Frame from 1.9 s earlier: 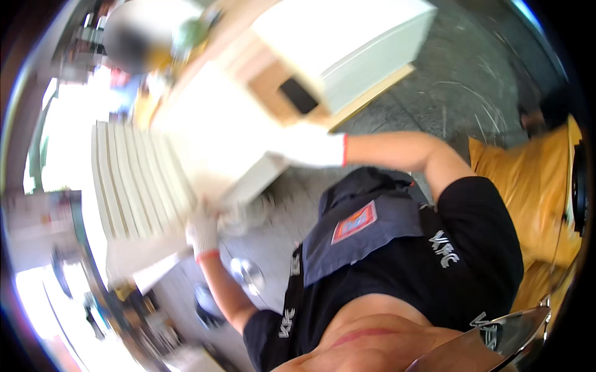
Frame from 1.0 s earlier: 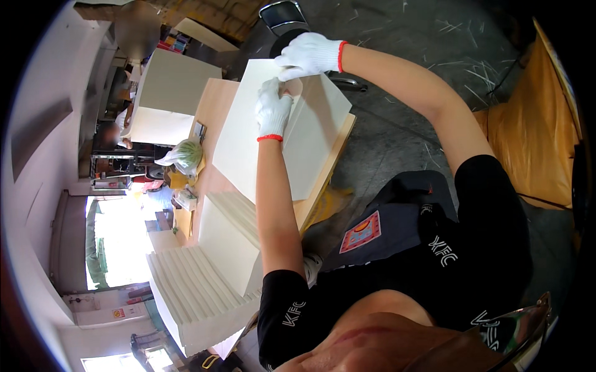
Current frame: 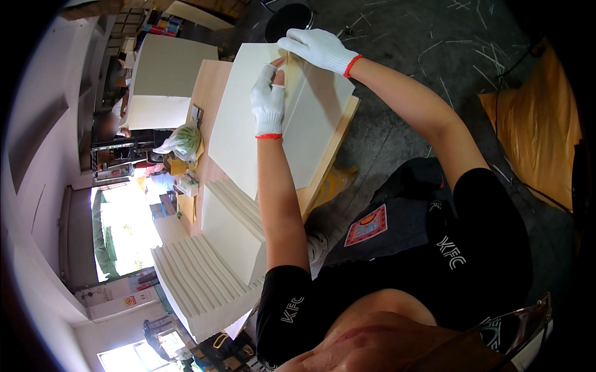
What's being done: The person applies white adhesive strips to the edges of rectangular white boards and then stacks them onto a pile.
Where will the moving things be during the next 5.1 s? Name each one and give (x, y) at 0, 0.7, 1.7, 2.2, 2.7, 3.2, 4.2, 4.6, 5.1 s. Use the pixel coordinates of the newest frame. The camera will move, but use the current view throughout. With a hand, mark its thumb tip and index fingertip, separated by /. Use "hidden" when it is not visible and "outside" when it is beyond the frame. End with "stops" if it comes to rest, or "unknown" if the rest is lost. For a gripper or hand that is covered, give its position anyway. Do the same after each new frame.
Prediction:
left hand: (289, 74)/(280, 59) (294, 76)/(287, 65) (288, 71)/(283, 62) (284, 71)/(281, 61) (291, 72)/(286, 62) (289, 72)/(285, 59) (278, 67)/(278, 58) (292, 74)/(285, 62) (293, 74)/(284, 64)

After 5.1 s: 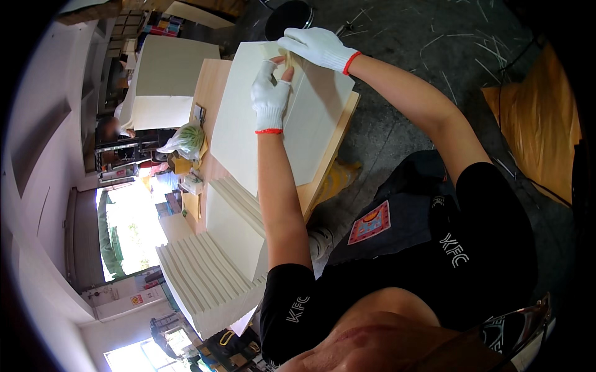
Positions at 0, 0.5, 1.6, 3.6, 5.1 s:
left hand: (292, 71)/(283, 61) (288, 69)/(282, 59) (281, 65)/(280, 54) stops

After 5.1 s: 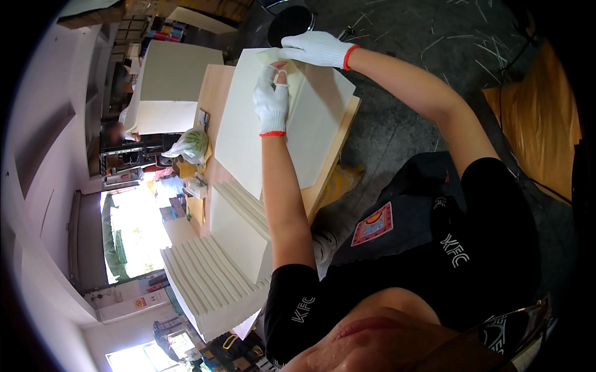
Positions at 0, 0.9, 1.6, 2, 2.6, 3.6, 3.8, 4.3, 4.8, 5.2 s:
batch of white paper sheets: (252, 116) (253, 115) (253, 115) (252, 115) (253, 115) (251, 116) (252, 113) (223, 148) (190, 208) (184, 236)
left hand: (282, 73)/(284, 63) (285, 74)/(282, 62) (291, 73)/(285, 64) (287, 72)/(283, 63) (288, 73)/(285, 64) (289, 77)/(282, 67) (295, 80)/(277, 61) (199, 123)/(197, 125) (185, 229)/(176, 220) (182, 242)/(178, 229)
right hand: (284, 53)/(294, 52) (287, 50)/(292, 51) (290, 50)/(291, 49) (289, 50)/(293, 51) (290, 50)/(293, 50) (310, 86)/(303, 72) (313, 93)/(297, 75) (302, 95)/(277, 75) (281, 191)/(256, 170) (247, 224)/(211, 207)

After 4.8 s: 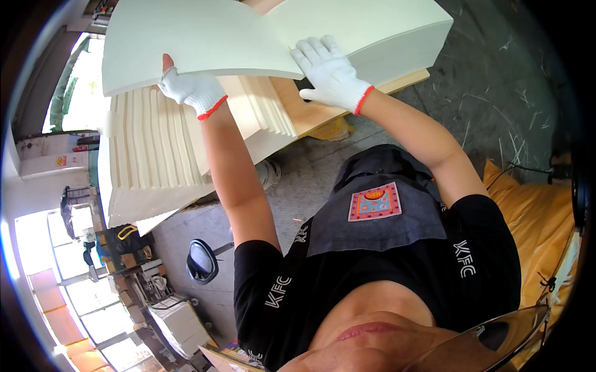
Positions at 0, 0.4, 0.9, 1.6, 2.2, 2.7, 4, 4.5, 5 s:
batch of white paper sheets: (196, 39) (169, 61) (199, 94) (224, 111) (224, 112) (225, 114) (227, 119) (215, 99) (215, 99)
batch of white paper sheets: (359, 19) (359, 19) (359, 19) (359, 19) (359, 19) (359, 19) (359, 19) (359, 19) (341, 6)
left hand: (169, 60)/(165, 45) (155, 74)/(160, 57) (162, 146)/(147, 136) (215, 166)/(202, 156) (209, 170)/(201, 160) (206, 171)/(202, 159) (210, 173)/(203, 165) (254, 100)/(249, 77) (392, 9)/(401, 0)
right hand: (304, 88)/(299, 50) (252, 94)/(232, 47) (208, 59)/(201, 41) (269, 127)/(246, 107) (274, 122)/(250, 115) (267, 125)/(251, 113) (273, 127)/(252, 119) (353, 45)/(337, 31) (423, 3)/(431, 3)

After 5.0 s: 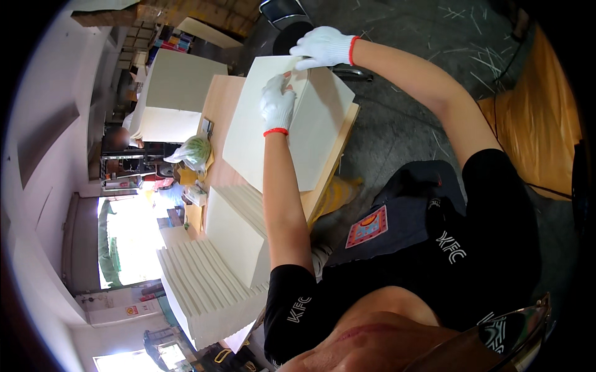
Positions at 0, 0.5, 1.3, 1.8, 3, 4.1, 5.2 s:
left hand: (288, 89)/(287, 75) (292, 86)/(288, 75) (299, 88)/(291, 76) (299, 85)/(294, 76) (298, 85)/(292, 78) (293, 83)/(292, 76) (287, 81)/(286, 73)

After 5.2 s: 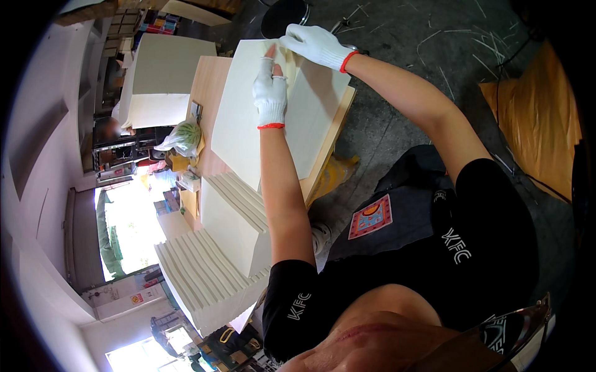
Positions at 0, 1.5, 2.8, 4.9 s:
left hand: (278, 63)/(277, 53) (292, 66)/(283, 56) (294, 68)/(284, 59) (281, 65)/(281, 55)
right hand: (283, 40)/(296, 43) (286, 41)/(286, 42) (286, 41)/(289, 41) (292, 51)/(295, 37)

